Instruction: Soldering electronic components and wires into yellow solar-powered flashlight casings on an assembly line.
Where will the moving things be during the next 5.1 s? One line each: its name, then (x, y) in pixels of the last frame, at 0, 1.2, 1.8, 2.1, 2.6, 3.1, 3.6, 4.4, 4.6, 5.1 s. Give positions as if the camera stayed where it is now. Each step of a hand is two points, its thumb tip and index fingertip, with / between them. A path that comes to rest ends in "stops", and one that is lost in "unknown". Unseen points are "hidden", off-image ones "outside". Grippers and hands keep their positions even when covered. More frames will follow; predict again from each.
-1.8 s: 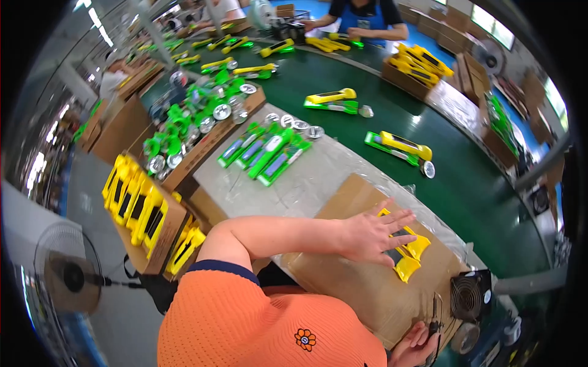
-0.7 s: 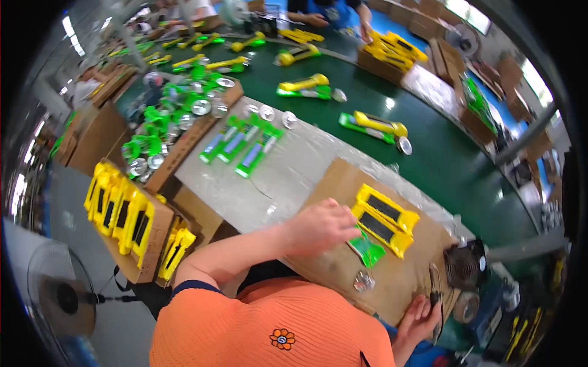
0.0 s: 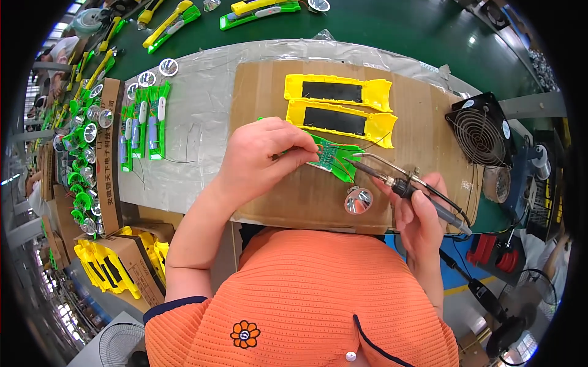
soldering iron: (402, 188) (379, 177) (377, 177) (387, 180) (420, 178) (430, 177) (440, 173) (405, 172) (402, 178) (395, 176)
yellow solar flashlight casing: (340, 123) (340, 123) (340, 123) (340, 123) (340, 123) (340, 123) (340, 123) (360, 156) stops
green flashlight body with reflector: (317, 152) (316, 156) (318, 155) (316, 155) (317, 153) (320, 151) (316, 166) stops
left hand: (310, 156)/(308, 148) (304, 155)/(306, 151) (305, 155)/(306, 150) (304, 154)/(305, 149) (304, 153)/(305, 150) (306, 156)/(305, 150) (362, 155)/(371, 145) (334, 139)/(337, 139) stops
right hand: (417, 195)/(422, 188) (390, 180)/(396, 178) (388, 180)/(395, 178) (395, 183)/(404, 180) (433, 178)/(432, 181) (442, 180)/(440, 179) (451, 180)/(450, 180) (418, 175)/(425, 174) (412, 184)/(422, 180) (405, 181)/(414, 179)

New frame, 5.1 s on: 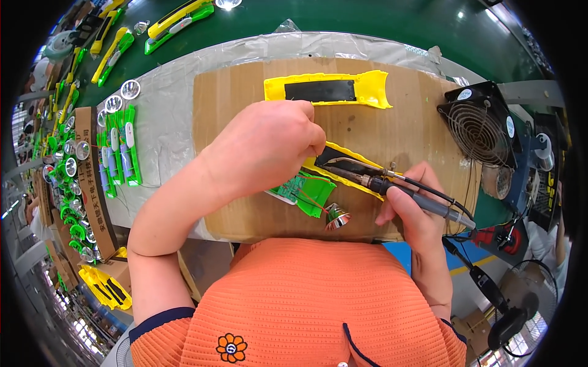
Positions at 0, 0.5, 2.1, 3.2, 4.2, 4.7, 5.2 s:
soldering iron: (379, 185) (388, 187) (380, 189) (441, 211) (430, 209) (424, 202) (410, 197)
yellow solar flashlight casing: (336, 165) (337, 165) (338, 164) (343, 171) (351, 172) (335, 156) (346, 162)
left hand: (309, 147)/(312, 148) (308, 148)/(312, 149) (307, 154)/(311, 150) (300, 155)/(303, 152) (306, 166)/(315, 157) (336, 182)/(337, 179) (330, 168)/(328, 167)
right hand: (391, 191)/(403, 187) (399, 192)/(409, 187) (392, 193)/(403, 189) (450, 218)/(456, 215) (441, 216)/(442, 214) (437, 207)/(434, 205) (418, 205)/(430, 198)

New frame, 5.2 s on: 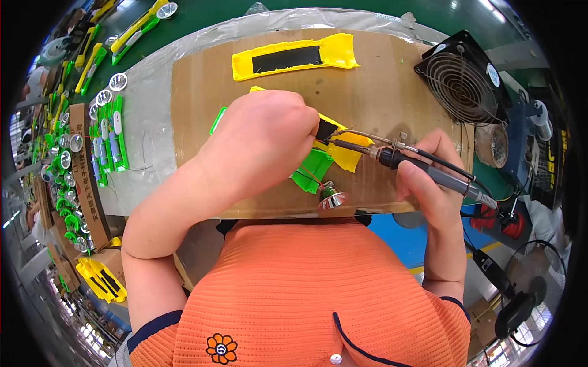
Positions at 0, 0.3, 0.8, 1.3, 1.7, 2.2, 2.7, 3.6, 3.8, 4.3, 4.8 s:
soldering iron: (390, 158) (384, 160) (384, 158) (407, 158) (390, 121) (407, 155) (391, 175) (356, 184) (355, 183) (355, 182) (417, 154)
yellow solar flashlight casing: (321, 129) (324, 131) (329, 133) (331, 136) (308, 113) (291, 107) stops
green flashlight body with reflector: (299, 163) (299, 163) (299, 163) (299, 163) (299, 163) (299, 163) (258, 151) (271, 152) (272, 153) (271, 152) (266, 156)
left hand: (301, 133)/(299, 132) (302, 133)/(297, 133) (304, 129)/(296, 131) (304, 130)/(299, 130) (289, 116)/(285, 116) (209, 153)/(217, 138) (235, 168)/(240, 159) (270, 160)/(266, 154) (269, 158)/(267, 152) (270, 159)/(267, 154) (267, 152)/(269, 138)
right hand: (401, 165)/(414, 158) (393, 169)/(406, 160) (393, 167)/(408, 161) (421, 165)/(421, 163) (411, 131)/(409, 131) (424, 160)/(423, 164) (407, 181)/(408, 178) (369, 187)/(381, 182) (368, 187)/(381, 182) (368, 187)/(379, 181) (430, 157)/(429, 159)

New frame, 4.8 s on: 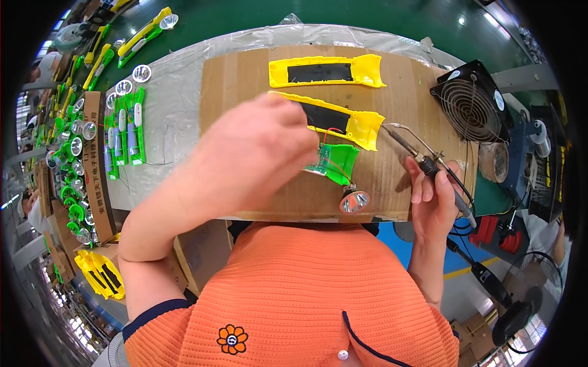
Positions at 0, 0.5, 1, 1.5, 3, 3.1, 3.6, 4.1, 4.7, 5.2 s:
soldering iron: (429, 167) (435, 167) (433, 164) (440, 163) (379, 174) (377, 173) (368, 173) (359, 174) (353, 173) (358, 177)
yellow solar flashlight casing: (325, 118) (318, 149) outside outside stops
green flashlight body with reflector: (312, 159) (301, 172) outside (195, 17) stops
green flashlight body with reflector: (137, 127) (137, 127) (137, 127) (137, 127) (272, 151) (275, 151) (282, 150) stops
left hand: (299, 156)/(303, 144) (280, 175)/(305, 139) (237, 15)/outside (273, 109)/(269, 58) (270, 159)/(271, 142) (273, 156)/(275, 146) (277, 161)/(283, 155) (276, 155)/(276, 151) stops
right hand: (440, 170)/(439, 172) (446, 171)/(445, 176) (444, 168)/(443, 173) (451, 167)/(447, 167) (393, 178)/(399, 170) (391, 176)/(397, 168) (381, 175)/(393, 169) (370, 176)/(382, 171) (365, 177)/(379, 170) (369, 181)/(383, 175)

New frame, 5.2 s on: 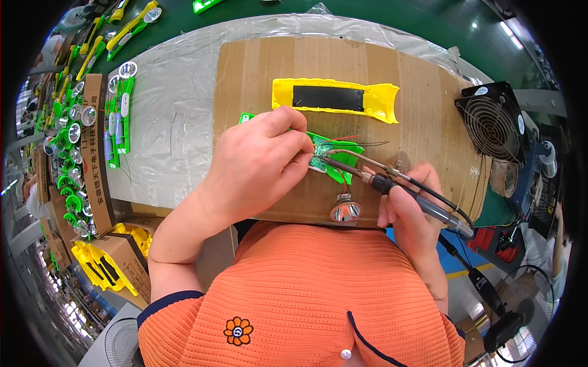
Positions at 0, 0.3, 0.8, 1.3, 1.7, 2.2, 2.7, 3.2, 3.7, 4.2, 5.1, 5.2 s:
soldering iron: (382, 184) (432, 174) (437, 174) (422, 137) (421, 166) (407, 168) (406, 169) (405, 167) (425, 170) (438, 186) (418, 180) (429, 186)
yellow solar flashlight casing: (334, 97) (334, 97) (334, 97) (337, 98) (370, 146) (367, 150) (367, 150) (367, 150) (376, 154) (382, 155) (362, 144) (369, 144)
green flashlight body with reflector: (311, 150) (311, 151) (318, 154) (332, 174) stops
left hand: (300, 155)/(302, 149) (300, 155)/(301, 151) (316, 154)/(320, 143) (292, 109)/(294, 101) (324, 129)/(330, 124) (337, 125)/(340, 127) (337, 125)/(340, 127) (337, 126)/(338, 126) (337, 125)/(337, 126) (340, 136)/(343, 133) (359, 179)/(361, 175) (365, 168)/(370, 163)
right hand: (393, 189)/(406, 184) (446, 177)/(446, 182) (453, 178)/(450, 184) (438, 144)/(439, 144) (431, 171)/(437, 168) (419, 173)/(426, 170) (418, 173)/(426, 172) (418, 171)/(423, 169) (437, 171)/(439, 172) (449, 192)/(449, 189) (426, 190)/(429, 186) (435, 195)/(440, 193)

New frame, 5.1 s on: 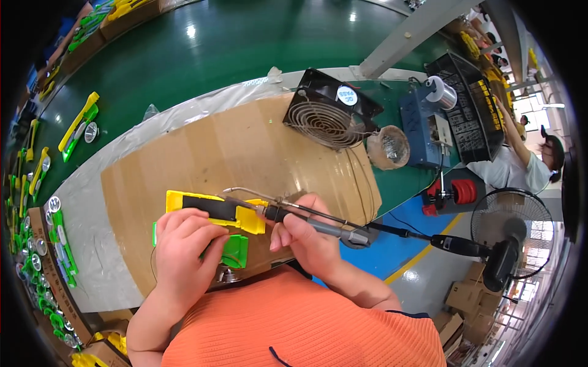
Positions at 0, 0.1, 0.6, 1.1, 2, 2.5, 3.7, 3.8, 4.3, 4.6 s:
soldering iron: (277, 214) (291, 213) (303, 211) (294, 213) (286, 188) (306, 202) (273, 247) (269, 247) (269, 250) (292, 243)
yellow solar flashlight casing: (215, 208) (219, 205) (226, 201) (236, 204) (218, 194) (203, 194) stops
green flashlight body with reflector: (219, 247) (219, 247) (219, 247) (219, 247) (219, 247) (219, 247) (216, 223) stops
left hand: (221, 238)/(218, 235) (222, 228)/(220, 223) (223, 212)/(218, 217) (223, 212)/(218, 213) (210, 201)/(206, 203) (183, 259)/(173, 261) (193, 244)/(196, 237) stops
right hand: (289, 219)/(293, 213) (300, 219)/(307, 214) (316, 210)/(325, 203) (305, 214)/(315, 209) (301, 188)/(303, 191) (321, 202)/(324, 202) (283, 249)/(295, 239) (279, 252)/(291, 241) (276, 254)/(291, 243) (298, 247)/(311, 234)

